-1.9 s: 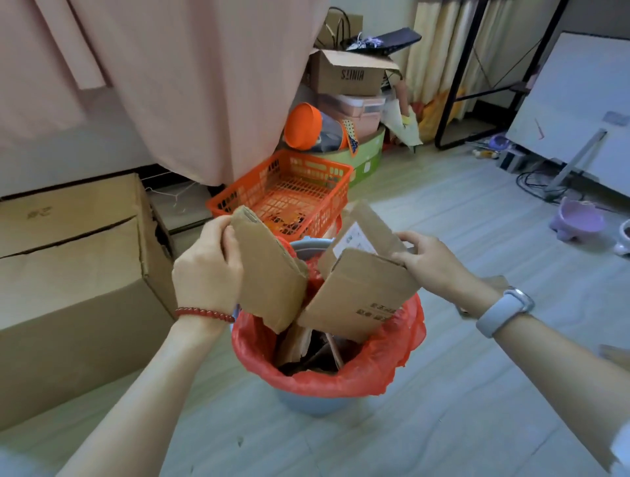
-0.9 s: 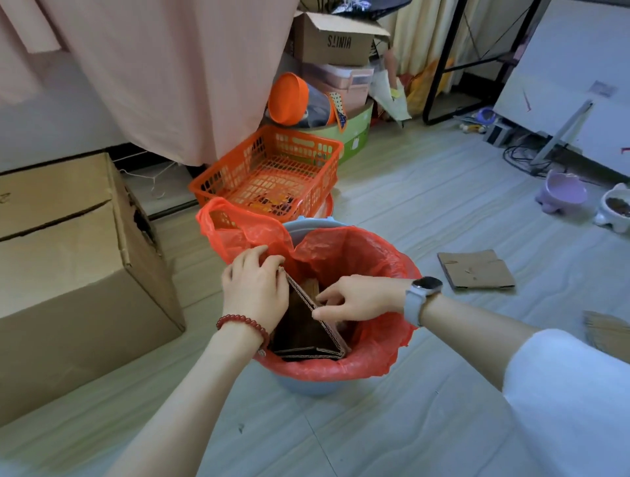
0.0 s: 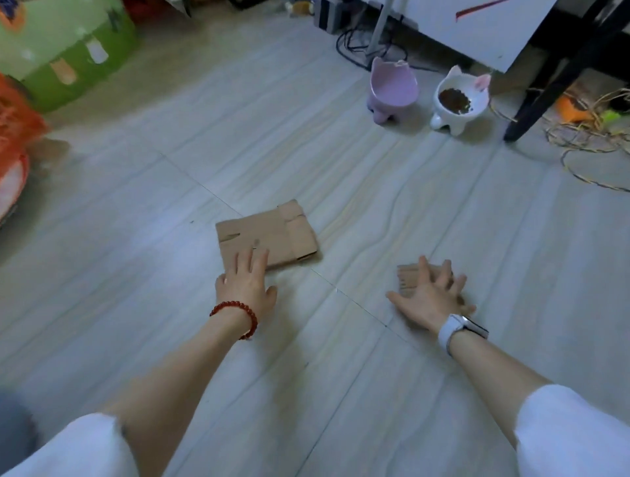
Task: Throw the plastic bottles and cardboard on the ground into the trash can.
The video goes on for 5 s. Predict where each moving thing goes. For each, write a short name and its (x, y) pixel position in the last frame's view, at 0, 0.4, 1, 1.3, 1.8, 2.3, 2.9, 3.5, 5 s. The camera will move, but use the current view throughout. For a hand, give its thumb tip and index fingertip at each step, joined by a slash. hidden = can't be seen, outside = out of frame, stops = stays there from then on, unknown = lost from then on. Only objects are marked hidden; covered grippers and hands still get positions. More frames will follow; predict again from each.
flattened small cardboard box: (268, 239) (290, 282) (280, 320) (54, 360) hidden outside stops
small corrugated cardboard scrap: (425, 282) (379, 276) (338, 284) (188, 358) hidden hidden hidden hidden hidden
left hand: (272, 282)/(263, 246) (287, 288)/(274, 273) (272, 325)/(250, 312) outside unknown
right hand: (386, 291)/(420, 256) (363, 289)/(366, 252) (345, 292)/(341, 268) (227, 326)/(212, 332) unknown

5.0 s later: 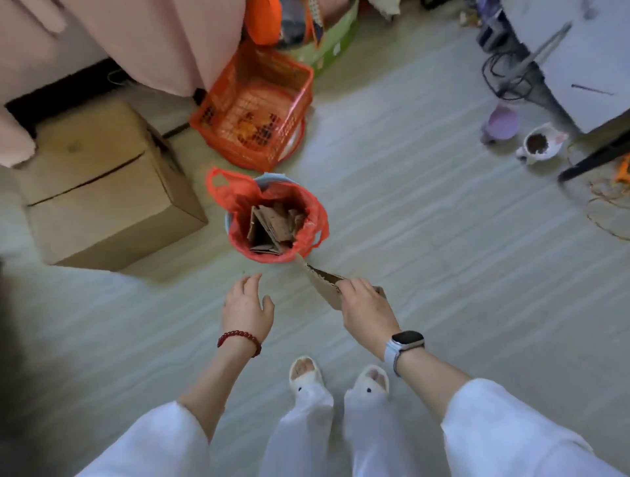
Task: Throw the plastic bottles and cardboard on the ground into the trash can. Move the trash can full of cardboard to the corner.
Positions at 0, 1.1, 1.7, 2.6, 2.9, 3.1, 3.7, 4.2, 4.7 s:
torn triangular cardboard piece: (330, 284) (279, 202) outside stops
blue trash can with red bag: (275, 219) (275, 219) (280, 228) (430, 382) outside outside outside outside outside
left hand: (267, 297)/(259, 274) (249, 209)/(243, 185) (246, 201)/(240, 197) (440, 293)/(439, 273) outside outside outside outside outside
right hand: (354, 311)/(344, 300) (277, 208)/(277, 203) (321, 220)/(324, 217) (502, 464)/(540, 447) outside outside outside outside outside

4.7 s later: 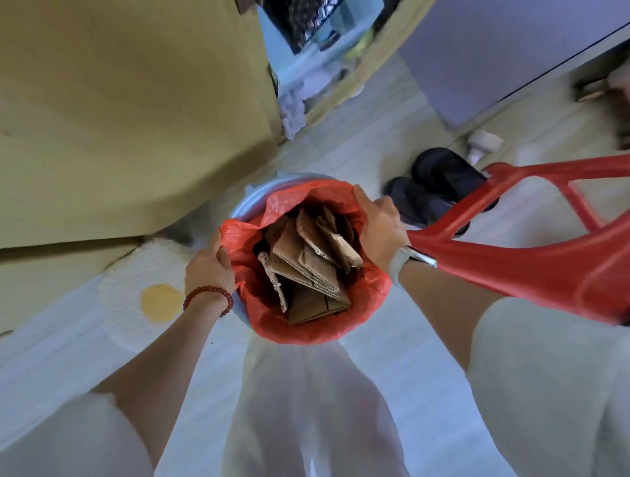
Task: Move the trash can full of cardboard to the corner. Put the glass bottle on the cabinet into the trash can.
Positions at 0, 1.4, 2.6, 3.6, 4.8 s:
blue trash can with red bag: (307, 259) (305, 235) stops
green glass beer bottle: hidden hidden (187, 281) (238, 241) (274, 244)
green glass beer bottle: outside outside (370, 249) (333, 239) (322, 227)

